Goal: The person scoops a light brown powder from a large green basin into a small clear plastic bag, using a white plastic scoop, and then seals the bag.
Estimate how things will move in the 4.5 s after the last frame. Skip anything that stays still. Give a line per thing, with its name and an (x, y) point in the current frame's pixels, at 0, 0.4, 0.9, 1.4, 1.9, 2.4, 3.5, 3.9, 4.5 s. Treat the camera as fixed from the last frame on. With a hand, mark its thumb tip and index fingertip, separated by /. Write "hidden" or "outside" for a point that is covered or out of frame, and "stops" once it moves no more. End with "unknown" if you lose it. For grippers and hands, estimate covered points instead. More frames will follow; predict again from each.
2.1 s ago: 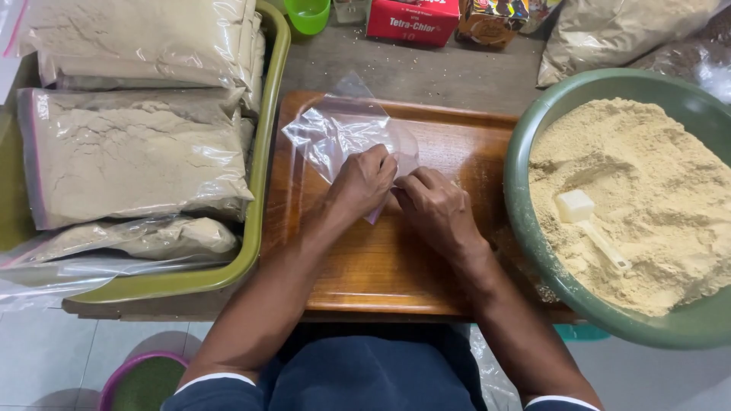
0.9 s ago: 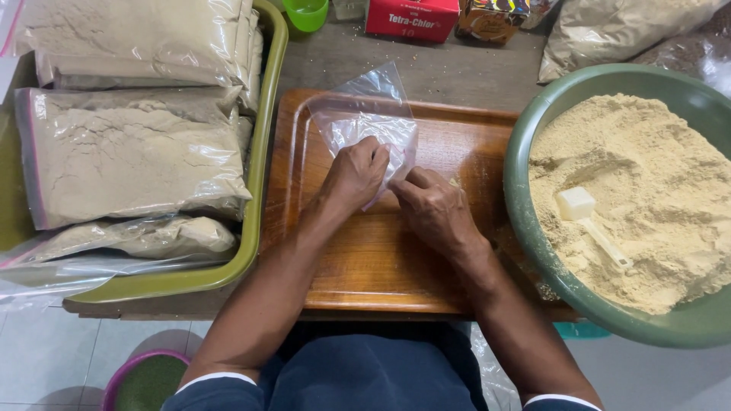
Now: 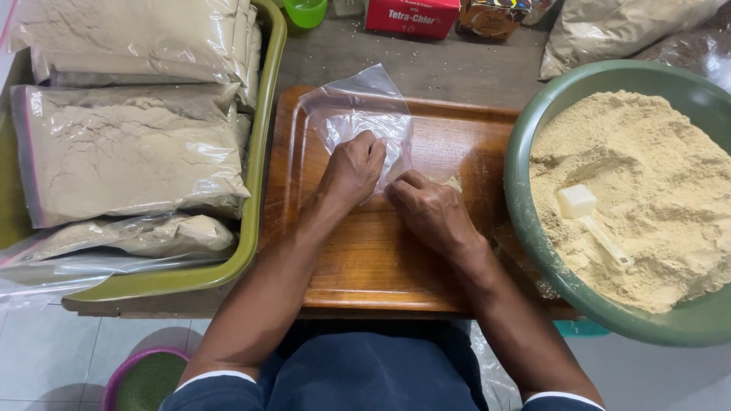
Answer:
small clear zip bag: (363, 121) (364, 121) (394, 122) (398, 120) (397, 121) (386, 117) (344, 157) (350, 154) (396, 167)
left hand: (383, 142)/(375, 162) (385, 143)/(374, 163) (390, 162)/(375, 182) (393, 154)/(378, 177) (390, 152)/(378, 172) (380, 145)/(369, 164) (384, 226)/(384, 129) (400, 212)/(408, 137) (446, 242)/(473, 218)
right hand: (394, 194)/(392, 195) (395, 193)/(389, 193) (398, 184)/(393, 183) (403, 192)/(394, 182) (399, 192)/(392, 186) (397, 192)/(397, 194) (396, 222)/(401, 221) (409, 183)/(398, 178) (407, 205)/(403, 194)

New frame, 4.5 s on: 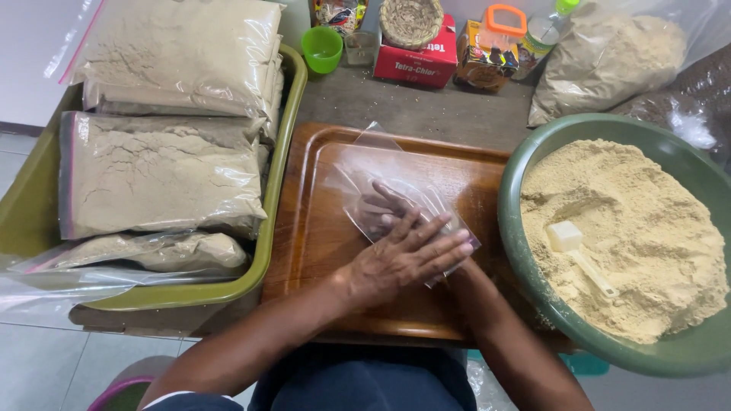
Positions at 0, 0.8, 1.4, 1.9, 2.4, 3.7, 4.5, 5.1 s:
small clear zip bag: (400, 200) (378, 216) (411, 233) (406, 247) (401, 247) (386, 225) (396, 208) (400, 218)
left hand: (445, 270)/(470, 248) (453, 267)/(467, 251) (348, 210)/(325, 179) (354, 220)/(335, 185) (332, 194)/(335, 209) (443, 277)/(454, 175) (439, 237)/(425, 164) (439, 250)/(433, 183)
right hand: (408, 235)/(405, 225) (425, 246)/(421, 233) (421, 248)/(414, 235) (407, 239)/(394, 223) (409, 246)/(390, 232) (420, 220)/(418, 224) (458, 218)/(454, 206) (442, 196)/(453, 198)

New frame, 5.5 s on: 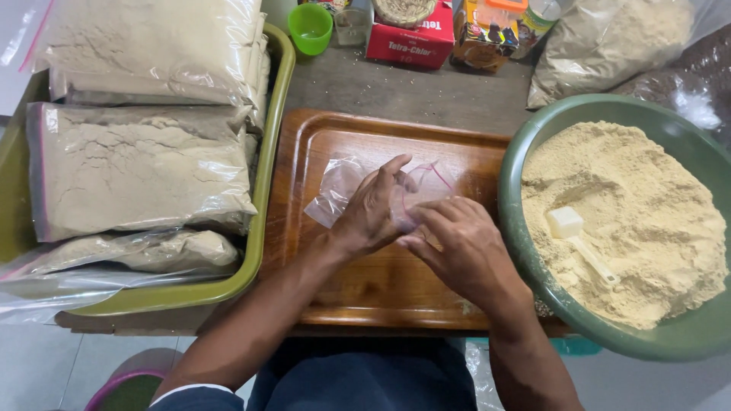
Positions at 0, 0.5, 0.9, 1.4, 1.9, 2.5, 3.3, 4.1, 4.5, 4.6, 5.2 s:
small clear zip bag: (385, 196) (397, 195) (417, 176) (397, 188) (392, 192) (411, 193) (433, 196) (431, 206) (433, 207) (434, 208) (453, 202)
white plastic scoop: (576, 240) (576, 240) (576, 240) (576, 240) (576, 240) (576, 240) (587, 241) (634, 184) (588, 205) (581, 206) (576, 197)
left hand: (419, 222)/(409, 158) (423, 261)/(432, 177) (439, 218)/(428, 142) (433, 243)/(426, 143) (421, 208)/(414, 168) (431, 212)/(421, 190) (468, 209)/(459, 182) (461, 222)/(459, 188) (467, 222)/(461, 189) (467, 223)/(464, 189) (490, 225)/(483, 188)
right hand: (403, 238)/(409, 215) (428, 233)/(426, 233) (462, 191)/(482, 154) (454, 194)/(448, 170) (422, 231)/(439, 197) (444, 229)/(439, 221) (616, 267)/(625, 259) (661, 197)/(662, 218) (622, 207)/(613, 232) (616, 209)/(603, 223) (626, 205)/(629, 219)

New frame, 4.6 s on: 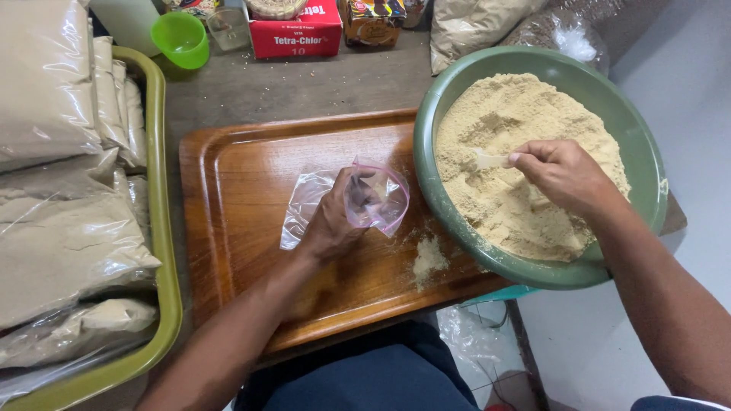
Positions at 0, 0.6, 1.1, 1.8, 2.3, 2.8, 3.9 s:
small clear zip bag: (352, 202) (366, 193) (360, 198) (349, 204) stops
white plastic scoop: (491, 160) (485, 152) (479, 150) (395, 181) (383, 191) (411, 175) (488, 176)
left hand: (387, 209)/(376, 176) (405, 206)/(389, 171) (394, 210)/(380, 174) (388, 219)/(374, 173) (380, 216)/(366, 171) (385, 213)/(369, 180) (388, 217)/(373, 185)
right hand: (513, 159)/(507, 173) (523, 151)/(527, 165) (519, 148)/(525, 163) (435, 174)/(428, 188) (416, 210)/(415, 203) (455, 204)/(443, 194) (523, 176)/(519, 191)

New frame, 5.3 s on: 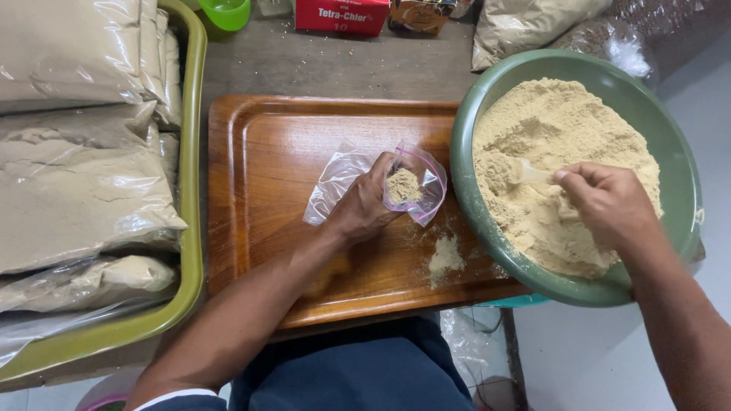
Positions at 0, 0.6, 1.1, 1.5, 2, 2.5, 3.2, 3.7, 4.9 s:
white plastic scoop: (521, 172) (484, 167) (429, 181) (529, 139) (526, 177) (536, 164) (443, 174) (545, 143) (535, 162)
right hand: (560, 175)/(552, 186) (541, 176)/(526, 192) (472, 218)/(461, 204) (555, 165)/(560, 164) (550, 183)/(542, 191) (578, 169)/(596, 189) (472, 212)/(473, 200) (570, 155)/(575, 176) (575, 168)/(572, 181)

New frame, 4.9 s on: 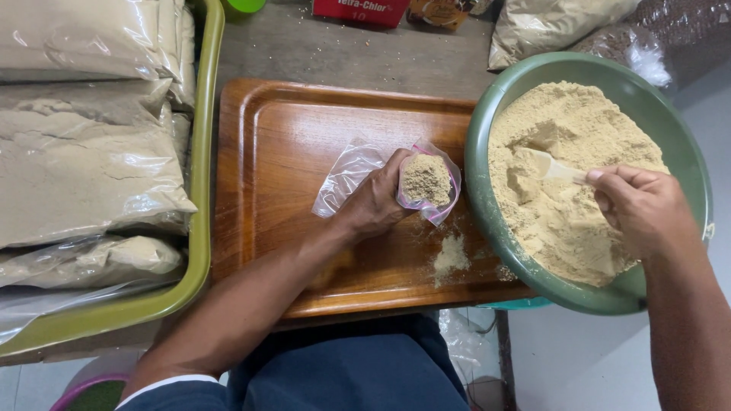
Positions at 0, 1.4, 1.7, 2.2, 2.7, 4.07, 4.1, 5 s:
white plastic scoop: (548, 168) (556, 155) (538, 175) (554, 173) (536, 168) (553, 150) (557, 153) (552, 175)
right hand: (589, 176)/(584, 189) (570, 171)/(577, 190) (552, 187)/(553, 195) (596, 176)/(594, 197) (585, 174)/(599, 197) (591, 179)/(587, 180) (597, 175)/(592, 181) (592, 173)/(585, 186)

